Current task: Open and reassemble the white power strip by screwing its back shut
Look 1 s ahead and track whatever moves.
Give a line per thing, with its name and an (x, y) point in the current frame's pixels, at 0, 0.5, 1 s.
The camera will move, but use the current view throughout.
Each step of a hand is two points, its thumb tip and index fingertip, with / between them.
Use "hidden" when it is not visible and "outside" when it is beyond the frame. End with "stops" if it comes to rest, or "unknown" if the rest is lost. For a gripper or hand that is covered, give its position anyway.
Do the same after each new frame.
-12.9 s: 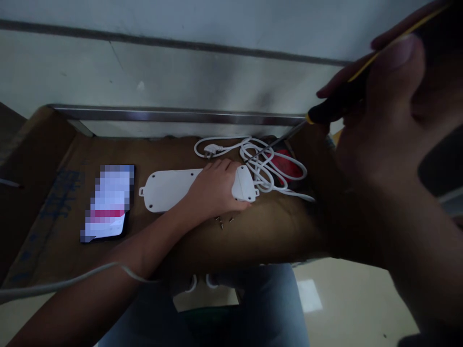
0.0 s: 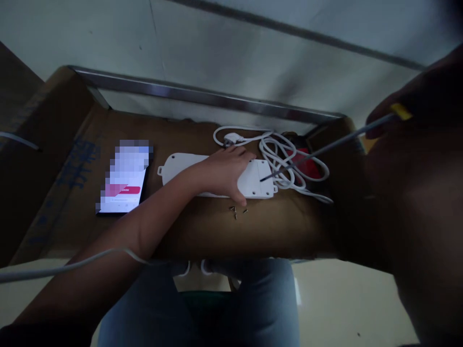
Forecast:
left hand: (241, 204)/(254, 163) (246, 185)/(250, 157) (245, 185)/(251, 158)

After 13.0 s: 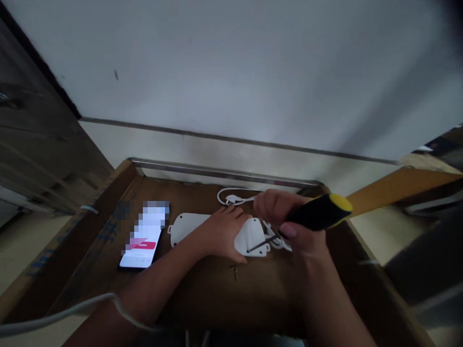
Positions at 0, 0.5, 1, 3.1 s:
black and yellow screwdriver: (298, 221) (306, 227) (302, 232) (296, 223)
small metal screw: (248, 252) (257, 266) (254, 267) (258, 249)
right hand: (280, 228)/(280, 228) (287, 247)/(283, 233) (313, 269)/(285, 232) (269, 218)/(274, 234)

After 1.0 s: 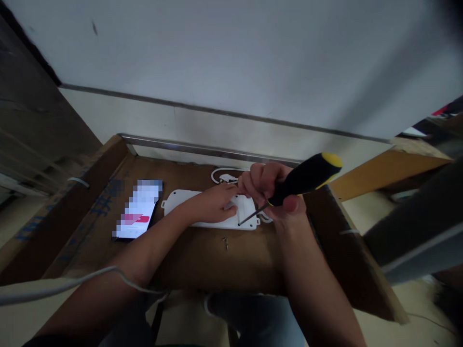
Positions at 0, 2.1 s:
small metal screw: (239, 225) (244, 210)
right hand: (291, 216)/(271, 196) (255, 178)/(261, 199)

